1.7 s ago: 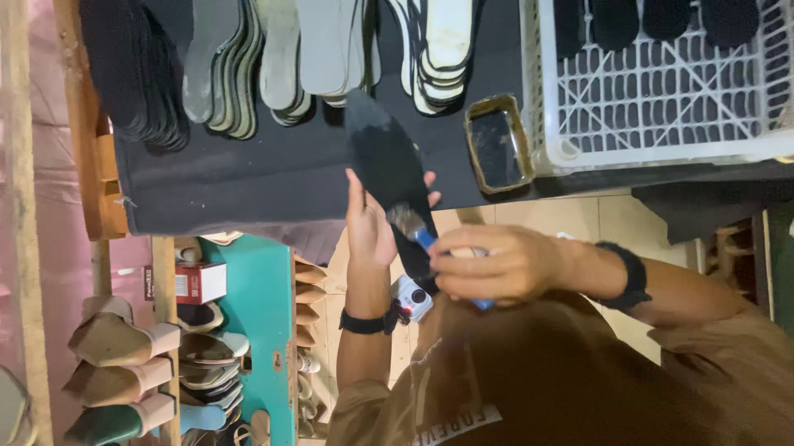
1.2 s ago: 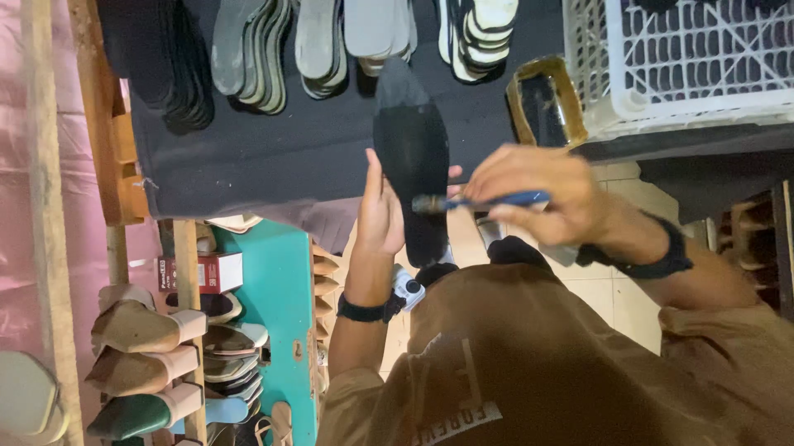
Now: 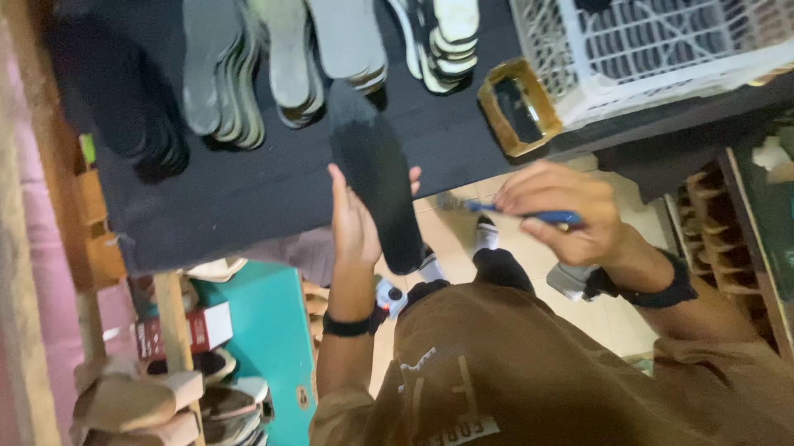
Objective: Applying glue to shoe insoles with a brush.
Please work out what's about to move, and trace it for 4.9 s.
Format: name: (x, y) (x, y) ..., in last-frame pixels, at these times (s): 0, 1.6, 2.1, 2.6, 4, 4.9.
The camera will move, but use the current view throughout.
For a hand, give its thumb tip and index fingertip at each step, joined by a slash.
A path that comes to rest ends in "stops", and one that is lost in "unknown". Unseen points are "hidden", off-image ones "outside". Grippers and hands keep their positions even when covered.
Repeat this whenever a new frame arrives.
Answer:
black insole: (377, 180) (542, 175) (706, 44) outside (534, 31) (546, 67)
blue-handled glue brush: (511, 211) hidden (532, 154) stops
left hand: (328, 166)/(384, 150) (511, 128)/(557, 126) (507, 126)/(527, 98) (370, 187)/(381, 171) (383, 227)/(386, 214) (393, 224)/(396, 210)
right hand: (516, 220)/(512, 209) (572, 201)/(559, 189) (786, 51)/(762, 32) outside (555, 23)/(556, 37) (568, 60)/(569, 73)

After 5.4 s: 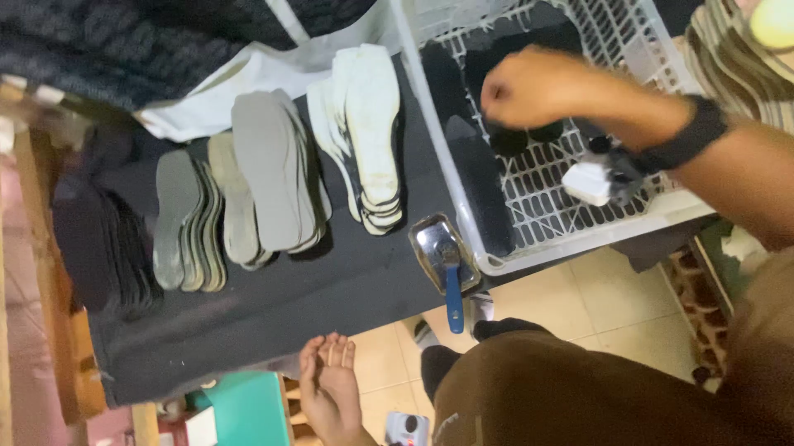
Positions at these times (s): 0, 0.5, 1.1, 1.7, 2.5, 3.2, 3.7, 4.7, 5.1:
black insole: (84, 245) (84, 245) (84, 245) (90, 240) (69, 257) (186, 358) (340, 361) (411, 336) (404, 334)
blue-handled glue brush: (453, 287) (453, 287) (453, 287) (453, 287) (453, 287) (453, 287) (453, 287) (473, 296) (496, 304)
left hand: (308, 356)/(318, 341) (206, 397)/(215, 377) (119, 437)/(131, 420) (129, 438)/(145, 420) (127, 435)/(141, 418) (145, 409)/(167, 354) (322, 364)/(347, 329) (370, 345)/(422, 319) (359, 341)/(417, 316)
right hand: (496, 108)/(495, 106) (564, 38)/(557, 32) (67, 293)/(80, 278) (73, 302)/(93, 282) (25, 299)/(80, 288) (214, 426)/(224, 363) (387, 434)/(385, 374) (486, 349)/(470, 333) (490, 340)/(486, 334)

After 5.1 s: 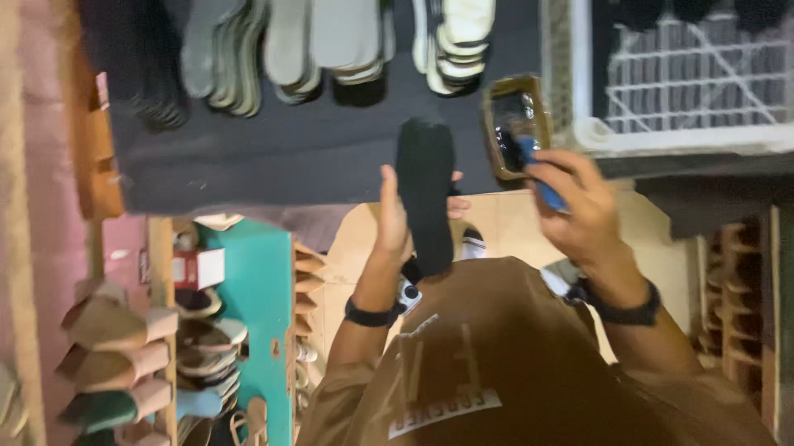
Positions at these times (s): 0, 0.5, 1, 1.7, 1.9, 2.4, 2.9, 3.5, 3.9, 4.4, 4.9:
black insole: (427, 186) (445, 177) (455, 169) (458, 185) (464, 192) (470, 204) (454, 190) (445, 190) (444, 199) (440, 199) (471, 206)
blue-handled glue brush: (538, 171) (558, 178) (545, 171) (560, 206) (542, 203) (557, 210) (504, 267) (498, 234) (519, 232) (493, 259) (563, 183)
left hand: (381, 168)/(448, 163) (402, 156)/(470, 162) (411, 148)/(478, 150) (424, 166)/(487, 184) (430, 173)/(492, 196) (435, 183)/(491, 207) (416, 165)/(478, 176) (403, 161)/(470, 151) (395, 166)/(466, 154) (391, 166)/(454, 153) (425, 169)/(489, 166)
right hand: (532, 182)/(533, 167) (561, 194)/(571, 187) (547, 188)/(556, 176) (568, 222)/(588, 204) (541, 226)/(547, 216) (548, 240)/(568, 223) (511, 286)/(509, 274) (502, 256)/(504, 252) (530, 250)/(529, 233) (514, 308)/(507, 279) (581, 205)/(596, 189)

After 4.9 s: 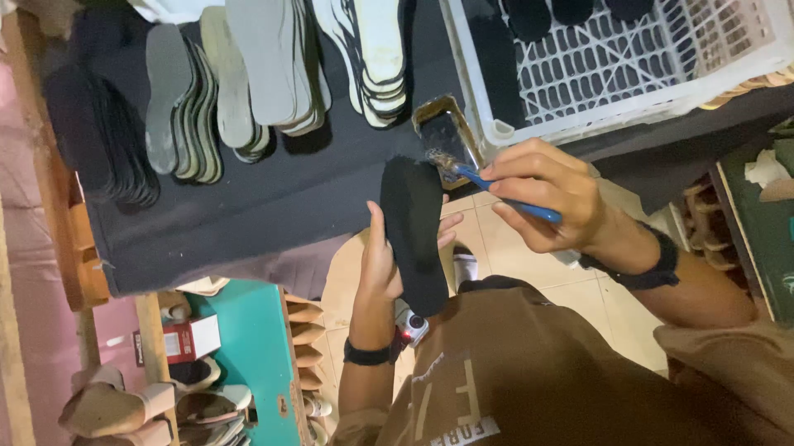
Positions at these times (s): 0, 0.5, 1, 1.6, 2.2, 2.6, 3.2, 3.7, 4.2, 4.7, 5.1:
black insole: (413, 225) (408, 219) (408, 221) (398, 216) (395, 209) (409, 211) (390, 208) (403, 217) (392, 197) (409, 182) (401, 180)
blue-handled glue brush: (493, 187) (473, 272) (485, 188) (456, 284) (432, 275) (442, 216) (414, 271) (432, 158) (424, 286) (436, 186) (425, 281)
left hand: (366, 202)/(427, 186) (360, 196)/(418, 179) (361, 199)/(422, 186) (355, 193)/(416, 186) (355, 196)/(402, 180) (379, 204)/(416, 193) (350, 199)/(396, 187) (376, 201)/(399, 183) (357, 189)/(394, 177) (379, 193)/(402, 177) (373, 190)/(392, 170)
right hand: (493, 204)/(495, 188) (478, 290)/(476, 277) (485, 202)/(487, 193) (464, 300)/(454, 287) (455, 314)/(435, 289) (449, 224)/(440, 211) (429, 296)/(417, 286) (438, 167)/(435, 150) (448, 308)/(431, 297) (441, 202)/(441, 186) (437, 308)/(428, 295)

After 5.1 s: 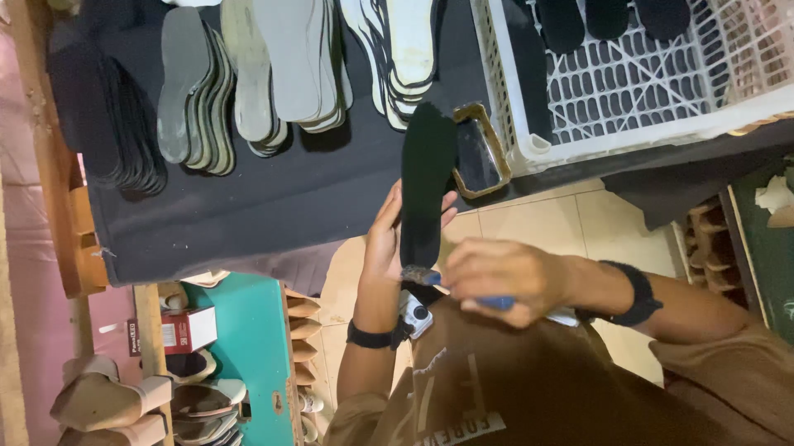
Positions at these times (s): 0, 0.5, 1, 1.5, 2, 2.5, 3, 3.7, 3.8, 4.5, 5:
black insole: (426, 180) (426, 179) (413, 174) (388, 169) (345, 200) (309, 246) (288, 259) (264, 255) (266, 256) (353, 234) (396, 199)
blue-handled glue brush: (457, 287) (461, 213) (466, 239) (451, 297) (406, 288) (368, 331) (357, 391) (337, 387) (348, 403) (393, 334) (496, 348)
left hand: (397, 189)/(417, 169) (395, 190)/(416, 175) (381, 192)/(402, 172) (357, 192)/(380, 169) (312, 222)/(340, 196) (284, 272)/(306, 243) (261, 283)/(284, 253) (248, 285)/(267, 252) (248, 285)/(270, 253) (326, 258)/(349, 233) (372, 232)/(385, 199)
right hand: (467, 315)/(460, 302) (469, 223)/(468, 211) (475, 254)/(467, 241) (467, 325)/(457, 316) (414, 310)/(412, 298) (379, 341)/(368, 332) (367, 409)/(356, 403) (349, 401)/(340, 398) (353, 403)/(345, 404) (396, 347)/(400, 336) (531, 375)/(508, 370)

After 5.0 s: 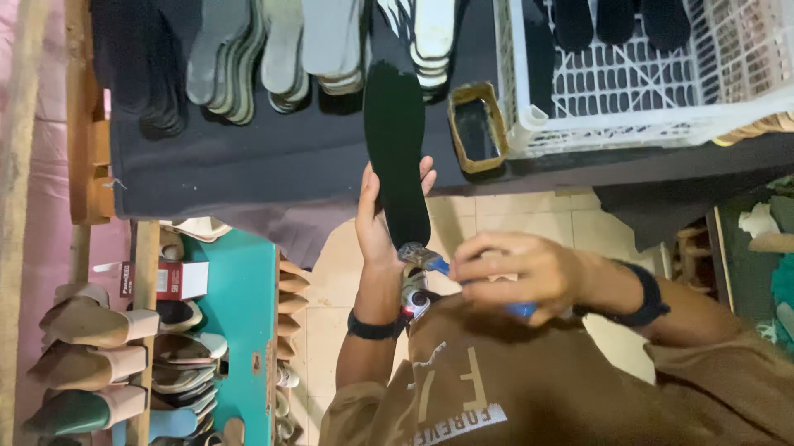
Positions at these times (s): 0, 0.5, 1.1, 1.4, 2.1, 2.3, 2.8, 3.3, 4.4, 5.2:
black insole: (396, 149) (450, 150) (462, 188) (435, 204) (338, 194) (321, 191) (317, 196) (314, 191) (317, 187) (352, 116)
blue-handled glue brush: (464, 278) (573, 195) (565, 199) (520, 159) (342, 183) (353, 143) (343, 151) (315, 184) (433, 115) (441, 111)
left hand: (369, 175)/(386, 148) (429, 174)/(443, 146) (441, 202)/(453, 182) (408, 211)/(425, 196) (307, 199)/(326, 182) (289, 198)/(316, 182) (284, 201)/(309, 187) (285, 198)/(309, 182) (290, 190)/(312, 174) (316, 119)/(343, 98)
right hand: (493, 307)/(472, 296) (566, 216)/(574, 202) (564, 219)/(559, 209) (523, 173)/(516, 157) (353, 210)/(343, 192) (369, 165)/(363, 148) (349, 187)/(339, 171) (325, 218)/(318, 205) (443, 140)/(437, 121) (453, 173)/(461, 148)

